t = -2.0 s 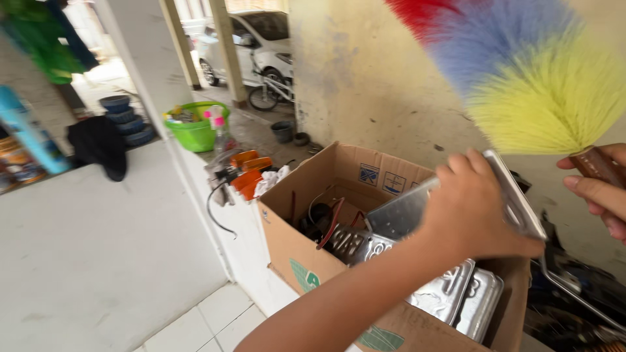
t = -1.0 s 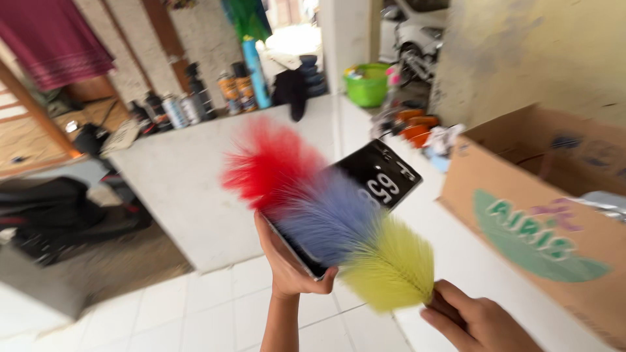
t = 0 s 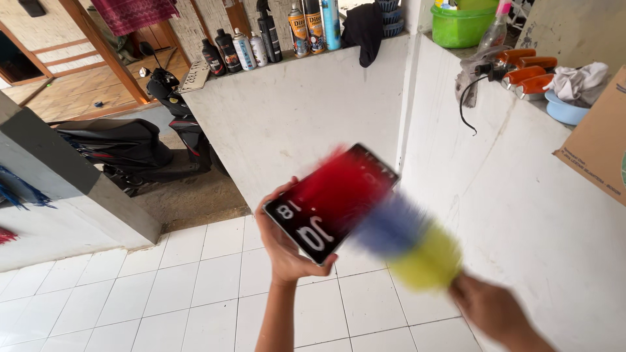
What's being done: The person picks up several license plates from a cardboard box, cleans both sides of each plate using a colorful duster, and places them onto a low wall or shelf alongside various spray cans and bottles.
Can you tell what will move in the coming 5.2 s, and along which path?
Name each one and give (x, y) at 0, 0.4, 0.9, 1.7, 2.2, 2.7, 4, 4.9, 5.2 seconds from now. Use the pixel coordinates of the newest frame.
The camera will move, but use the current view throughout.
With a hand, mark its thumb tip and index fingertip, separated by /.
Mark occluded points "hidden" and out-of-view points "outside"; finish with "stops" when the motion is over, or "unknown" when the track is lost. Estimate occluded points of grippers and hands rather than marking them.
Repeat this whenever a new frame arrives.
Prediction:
red, blue and yellow duster: (388, 227) (352, 247) (411, 151) (462, 166) (391, 181) (348, 210) (299, 128) (249, 32) (247, 37)
black license plate F 6584 JO: (333, 202) (334, 203) (337, 240) (334, 242) (297, 253) (298, 256) (258, 153) (201, 94) (209, 94)
left hand: (333, 256)/(278, 193) (333, 262)/(281, 197) (362, 282)/(328, 210) (290, 283)/(313, 254) (272, 272)/(317, 245) (277, 267)/(322, 254) (243, 157)/(274, 159) (219, 101)/(186, 93) (228, 98)/(197, 92)
right hand: (449, 287)/(453, 274) (430, 301)/(435, 295) (417, 270)/(432, 267) (388, 264)/(410, 263) (398, 279)/(402, 298) (380, 286)/(386, 299) (330, 165)/(337, 168) (273, 86)/(271, 88) (268, 88)/(267, 90)

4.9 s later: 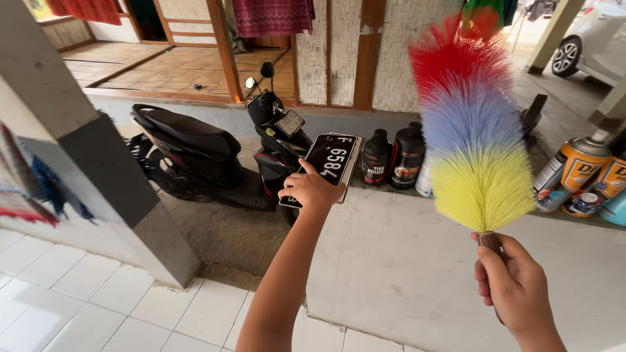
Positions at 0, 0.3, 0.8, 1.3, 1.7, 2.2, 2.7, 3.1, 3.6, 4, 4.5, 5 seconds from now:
red, blue and yellow duster: (471, 125) (453, 124) (457, 126) (530, 144) outside hidden hidden hidden hidden hidden hidden hidden
black license plate F 6584 JO: (322, 171) (329, 165) (330, 165) (332, 160) stops
left hand: (344, 189)/(299, 159) (353, 179)/(313, 153) (355, 174)/(313, 150) (422, 163)/(400, 146) (620, 341)/(575, 295) unknown
right hand: (484, 251)/(472, 243) (462, 240)/(453, 232) (464, 245)/(455, 235) (508, 285)/(495, 270) outside unknown

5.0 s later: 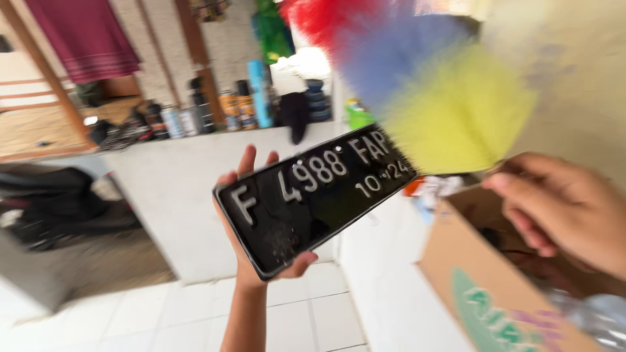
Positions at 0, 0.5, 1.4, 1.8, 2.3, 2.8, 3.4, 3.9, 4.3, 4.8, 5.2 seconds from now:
red, blue and yellow duster: (406, 64) (81, 213) (263, 293) (252, 292) (281, 223) (323, 211) (309, 234) (286, 263) (274, 255) (287, 228) (240, 261)
black license plate F 4988 FAP: (318, 194) (210, 252) (166, 312) (171, 311) (213, 301) (237, 296) (214, 298) (215, 309) (221, 317) (213, 306) (208, 250)
left hand: (314, 256)/(235, 169) (214, 295)/(167, 266) (174, 349)/(119, 301) (184, 342)/(137, 289) (240, 350)/(247, 312) (225, 347)/(189, 304) (168, 314)/(236, 287) (171, 323)/(232, 300) (169, 327)/(238, 311) (165, 314)/(233, 299) (179, 258)/(220, 249)
right hand: (501, 183)/(490, 188) (207, 293)/(207, 288) (310, 350)/(314, 340) (313, 341)/(318, 333) (281, 328)/(293, 328) (286, 330)/(303, 323) (281, 340)/(295, 346) (300, 348)/(313, 350) (304, 322)/(317, 325) (307, 286)/(319, 290) (281, 303)/(290, 299)

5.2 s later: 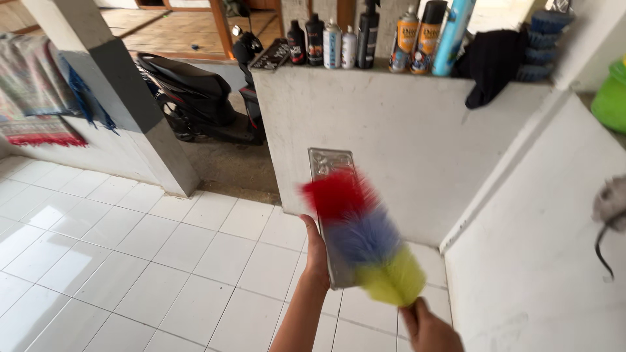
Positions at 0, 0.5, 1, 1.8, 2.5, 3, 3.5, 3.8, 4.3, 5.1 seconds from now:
red, blue and yellow duster: (362, 235) (384, 139) (370, 111) (342, 32) (347, 38) (382, 57) (508, 73) outside outside outside
black license plate F 4988 FAP: (337, 217) (356, 185) (317, 148) (272, 58) (279, 70) (268, 50) stops
left hand: (307, 217)/(347, 217) (315, 185)/(367, 186) (285, 150)/(327, 150) (288, 55)/(266, 59) (290, 61)/(266, 59) (312, 65)/(320, 60) (383, 96)/(413, 90) (552, 156)/(585, 161) outside unknown
right hand: (405, 305)/(413, 302) (412, 202)/(418, 207) (396, 170)/(398, 180) (353, 92)/(348, 108) (350, 94)/(347, 109) (379, 124)/(385, 129) (570, 192)/(585, 195) outside unknown

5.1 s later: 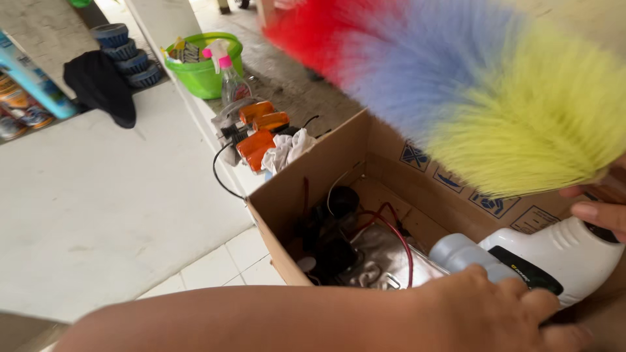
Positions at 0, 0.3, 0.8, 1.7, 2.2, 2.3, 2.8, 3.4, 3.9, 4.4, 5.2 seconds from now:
red, blue and yellow duster: (440, 68) (391, 75) (407, 29) outside outside outside outside outside outside (44, 289) (132, 237)
white license plate B 3215 TYF: (401, 274) (424, 302) (525, 329) (371, 215) outside outside outside outside outside outside outside
left hand: outside/(569, 333) outside/(554, 337) outside/(578, 247) (347, 315)/(273, 46) outside outside outside outside outside outside outside/(57, 334)
right hand: (575, 205)/(566, 175) (559, 199)/(549, 171) (566, 166)/(549, 138) (570, 147)/(565, 135) (399, 139)/(415, 142) (284, 150)/(322, 158) outside outside outside outside (124, 346)/(139, 335)

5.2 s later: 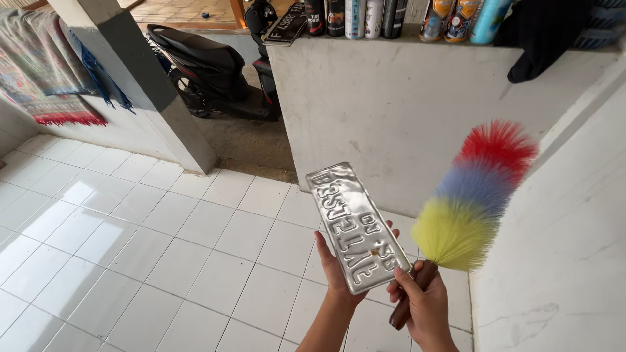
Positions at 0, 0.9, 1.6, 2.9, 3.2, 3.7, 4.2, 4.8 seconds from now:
red, blue and yellow duster: (476, 188) (350, 198) (341, 184) (415, 111) (402, 31) outside outside outside
white license plate B 3215 TYF: (356, 227) (336, 208) (328, 200) (329, 144) (291, 92) (268, 17) (292, 41) (279, 16)
left hand: (314, 233)/(367, 215) (301, 207)/(345, 210) (305, 182)/(342, 186) (303, 145)/(340, 149) (281, 91)/(299, 103) (282, 19)/(252, 24) (310, 43)/(281, 30) (297, 19)/(275, 18)
right hand: (400, 268)/(411, 269) (393, 245)/(403, 246) (385, 248)/(388, 236) (425, 176)/(427, 185) (421, 123)/(412, 127) (365, 40)/(358, 46) (356, 52)/(355, 59) (372, 64)/(367, 71)

